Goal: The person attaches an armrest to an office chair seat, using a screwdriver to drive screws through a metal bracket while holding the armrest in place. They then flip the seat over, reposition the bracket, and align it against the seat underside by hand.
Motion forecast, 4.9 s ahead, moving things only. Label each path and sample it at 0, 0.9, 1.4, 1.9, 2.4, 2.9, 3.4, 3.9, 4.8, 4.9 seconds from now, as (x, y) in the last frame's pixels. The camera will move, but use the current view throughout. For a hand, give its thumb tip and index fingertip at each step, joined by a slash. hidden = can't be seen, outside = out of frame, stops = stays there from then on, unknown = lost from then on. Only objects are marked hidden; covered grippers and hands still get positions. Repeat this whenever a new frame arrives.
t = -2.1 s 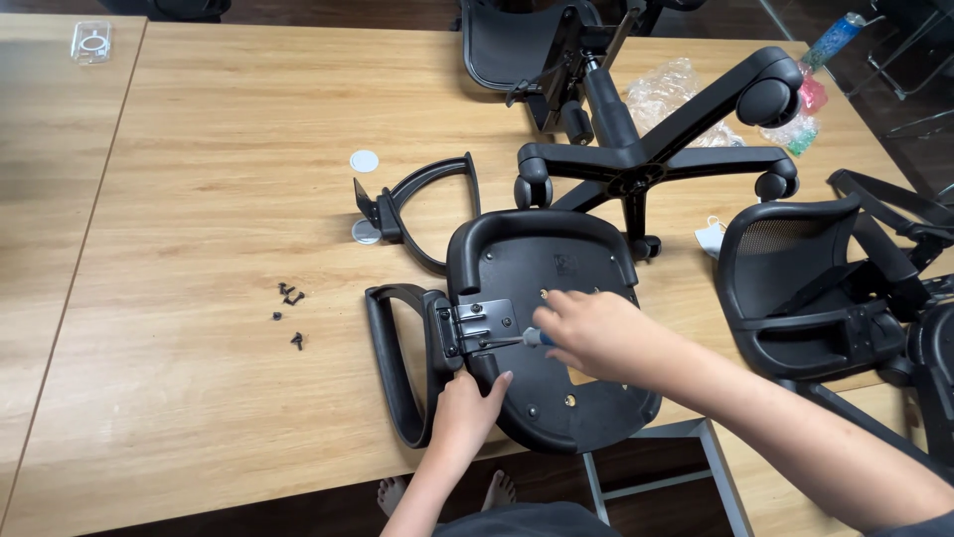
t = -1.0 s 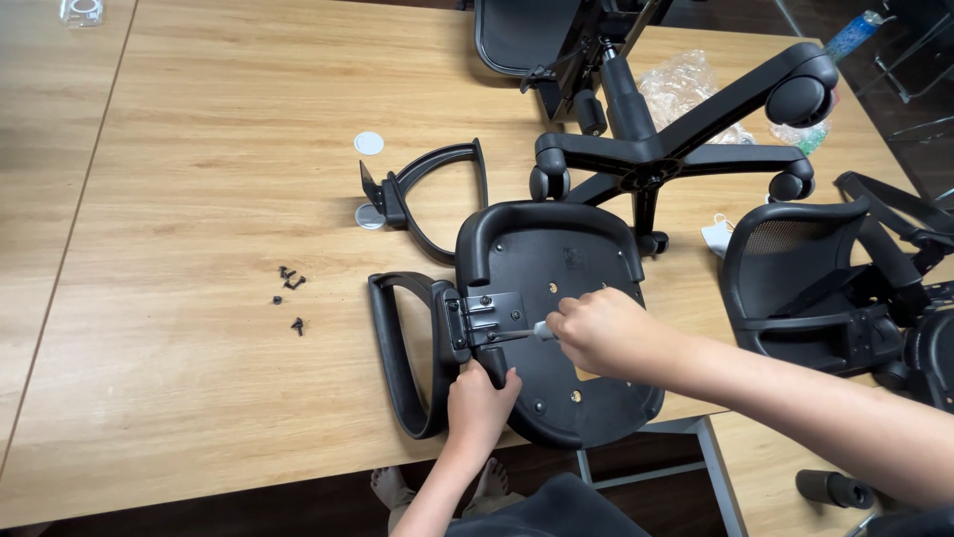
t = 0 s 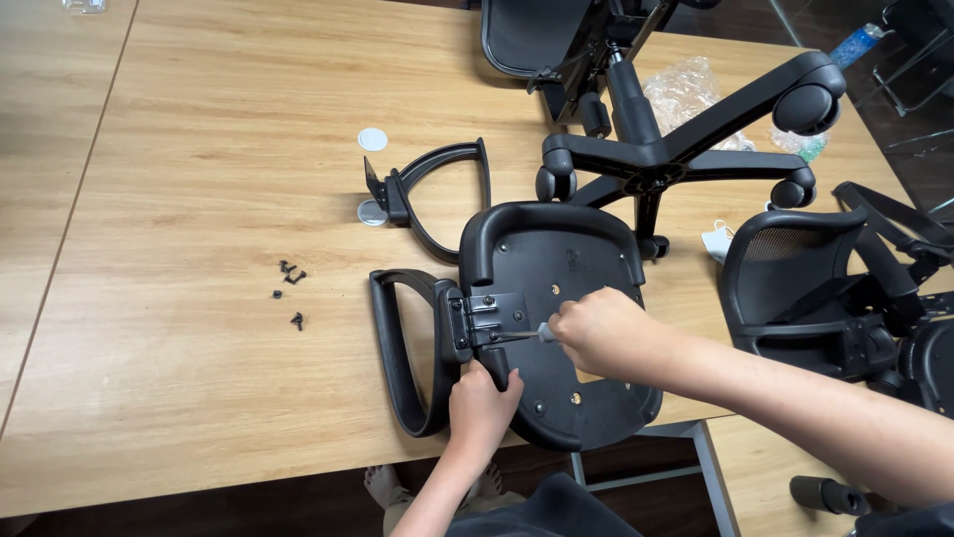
blue-handled screwdriver: (546, 333) (533, 313) (536, 314) (543, 310) (667, 320) (761, 316) (751, 383) (665, 433) (587, 483) (576, 487)
black chair seat with armrest: (552, 325) (555, 315) (550, 317) (549, 312) (539, 335) (591, 376) (595, 351) (533, 382) (499, 386) (486, 398)
left hand: (516, 371)/(488, 378) (525, 377)/(488, 361) (516, 377)/(486, 366) (513, 357)/(494, 351) (491, 412)/(472, 379) (520, 465)/(501, 424) (507, 416)/(495, 372) (404, 394)/(412, 370) (255, 372)/(320, 366) (308, 374)/(341, 372)
right hand: (572, 335)/(580, 337) (575, 323)/(559, 317) (568, 317)/(557, 318) (557, 324)/(563, 309) (670, 336)/(666, 335) (754, 309)/(729, 317) (735, 368)/(716, 359) (649, 419)/(631, 428) (577, 454)/(559, 450) (569, 458)/(550, 455)

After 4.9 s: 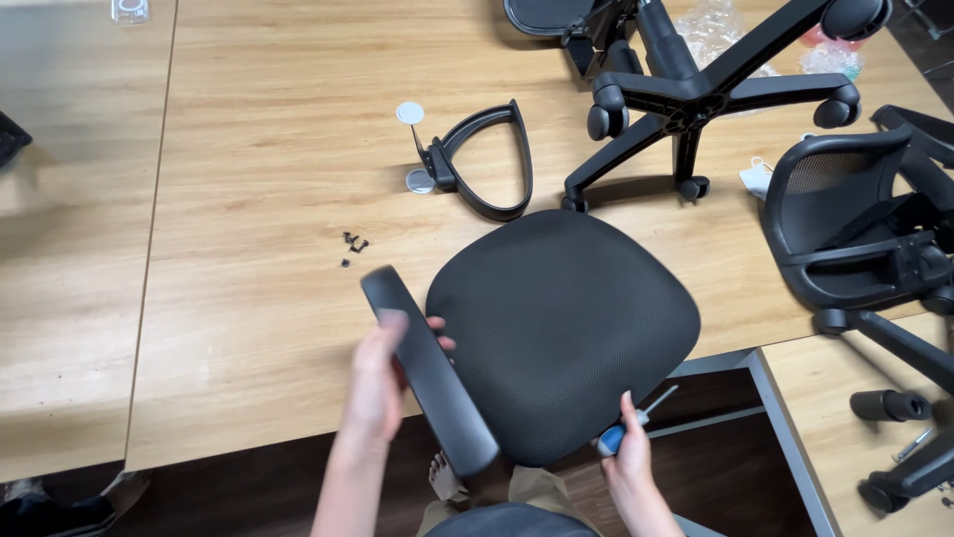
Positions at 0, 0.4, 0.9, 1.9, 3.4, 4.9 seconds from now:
blue-handled screwdriver: (638, 419) (591, 436) (616, 373) (613, 341) (637, 335) (701, 357)
black chair seat with armrest: (549, 337) (528, 335) (520, 329) (529, 323) (518, 332) (603, 306)
left hand: (394, 316)/(419, 316) (410, 322)/(402, 325) (383, 297)/(372, 303) (395, 320)/(349, 318) (419, 440)/(395, 408) (390, 219)/(384, 244)
right hand: (629, 393)/(610, 394) (587, 418)/(568, 423) (595, 370)/(594, 385) (597, 344)/(604, 360) (620, 337)/(629, 355) (685, 351)/(696, 304)

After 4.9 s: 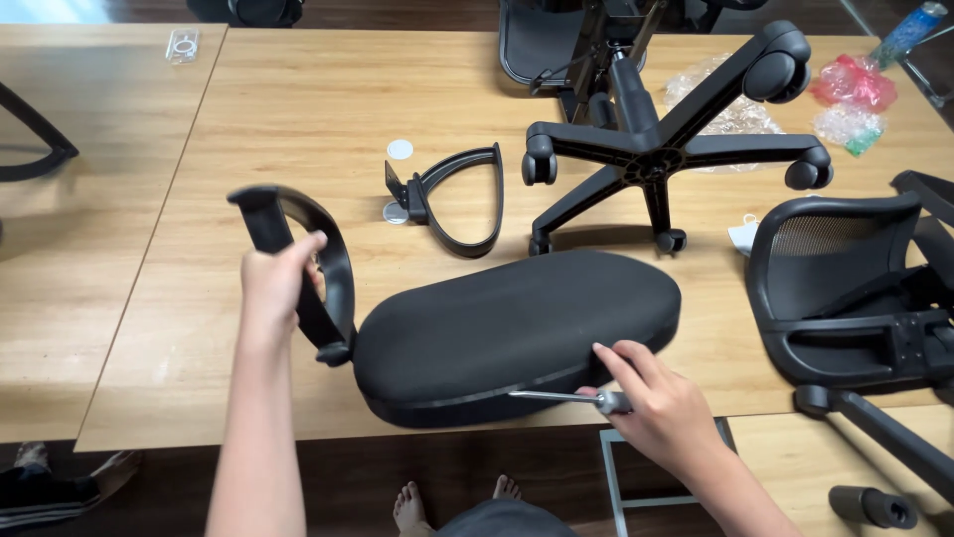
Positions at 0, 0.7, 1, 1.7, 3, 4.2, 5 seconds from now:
blue-handled screwdriver: (604, 401) (621, 333) (636, 327) (644, 237) (553, 301) (477, 287) (481, 266)
black chair seat with armrest: (510, 337) (511, 289) (513, 286) (521, 272) (516, 307) (512, 307) (506, 299)
left hand: (320, 235)/(312, 257) (335, 169)/(331, 197) (312, 211)/(314, 196) (377, 263)/(397, 267) (390, 254)/(402, 282) (398, 245)/(412, 279) (416, 304)/(416, 289)
right hand: (590, 394)/(604, 346) (590, 313)/(588, 315) (608, 310)/(605, 318) (614, 216)/(613, 228) (538, 307)/(534, 297) (486, 298)/(499, 279) (487, 260)/(505, 251)

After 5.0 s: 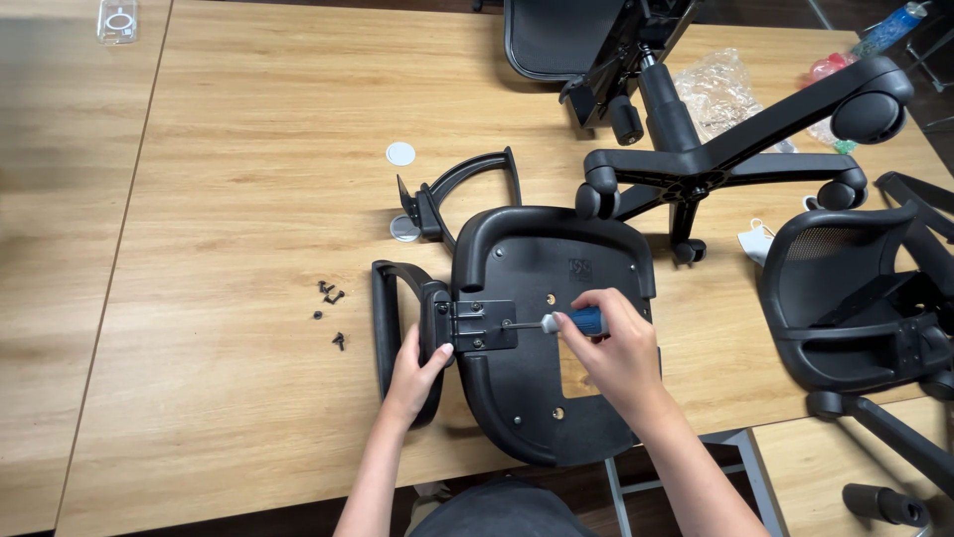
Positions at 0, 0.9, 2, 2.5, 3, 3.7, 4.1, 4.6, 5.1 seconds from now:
blue-handled screwdriver: (550, 322) (531, 305) (529, 306) (531, 309) (537, 310) (516, 312) (520, 307) (506, 314) (521, 304)
left hand: (449, 345)/(443, 325) (465, 328)/(467, 319) (470, 327)/(464, 319) stops
right hand: (557, 316)/(576, 305) (543, 298)/(562, 291) (537, 302)/(557, 295) (540, 304)/(563, 297) (549, 299)/(572, 298) (522, 322)/(529, 310) (525, 316)/(543, 302) (526, 349)/(522, 340) (528, 307)/(539, 295)

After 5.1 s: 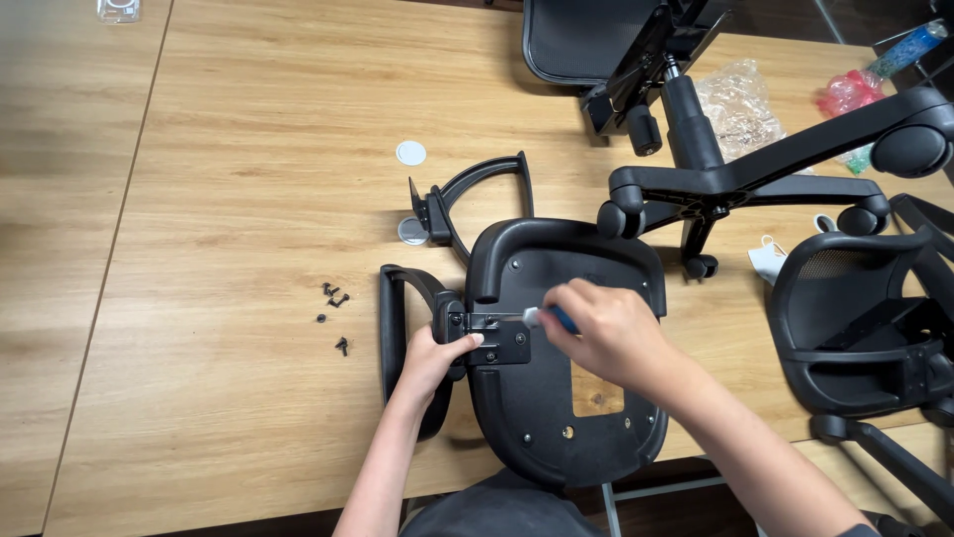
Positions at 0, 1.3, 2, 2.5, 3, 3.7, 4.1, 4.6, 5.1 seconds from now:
black chair seat with armrest: (555, 351) (561, 351) (568, 353) (571, 358) stops
left hand: (478, 339)/(473, 331) (473, 333)/(421, 291) (491, 324)/(489, 310) (498, 329)/(489, 311) (497, 324)/(480, 314) (495, 324)/(476, 314) (492, 329)/(480, 316) (492, 329)/(491, 313) (492, 327)/(487, 313)
right hand: (541, 319)/(554, 308) (531, 303)/(556, 280) (542, 306)/(548, 278) (539, 306)/(565, 288) (547, 316)/(553, 282) (540, 309)/(555, 280) (549, 319)/(552, 283) (539, 302)/(555, 278) (535, 309)/(554, 278)

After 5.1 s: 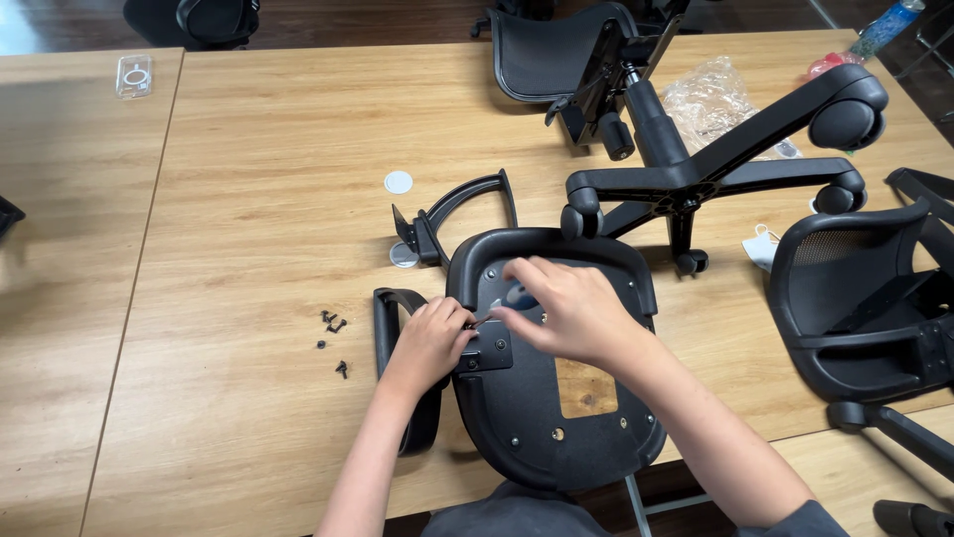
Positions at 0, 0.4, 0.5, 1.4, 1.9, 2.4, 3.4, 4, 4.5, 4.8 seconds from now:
blue-handled screwdriver: (501, 307) (498, 308) (497, 310) (496, 310) (503, 307) (499, 308) (520, 335) (517, 348) (506, 360) (509, 363)
black chair seat with armrest: (544, 358) (543, 359) (542, 360) (544, 360) (544, 362) (543, 361) (534, 340) (537, 348) stops
small black screw: hidden hidden hidden (467, 329) (466, 331) hidden hidden (346, 354) stops
left hand: (474, 336)/(469, 322) (473, 336)/(466, 322) (475, 337)/(462, 323) (475, 337)/(463, 321) (473, 338)/(463, 327) (472, 339)/(469, 325) (356, 362)/(354, 352) (451, 337)/(440, 339) (453, 343)/(455, 343) (454, 343)/(456, 344)
right hand: (496, 311)/(511, 280) (501, 313)/(507, 281) (506, 320)/(504, 284) (506, 321)/(503, 285) (501, 301)/(519, 280) (507, 315)/(512, 282) (537, 331)/(547, 309) (534, 342)/(546, 326) (510, 365)/(521, 352) (523, 384)/(526, 365)

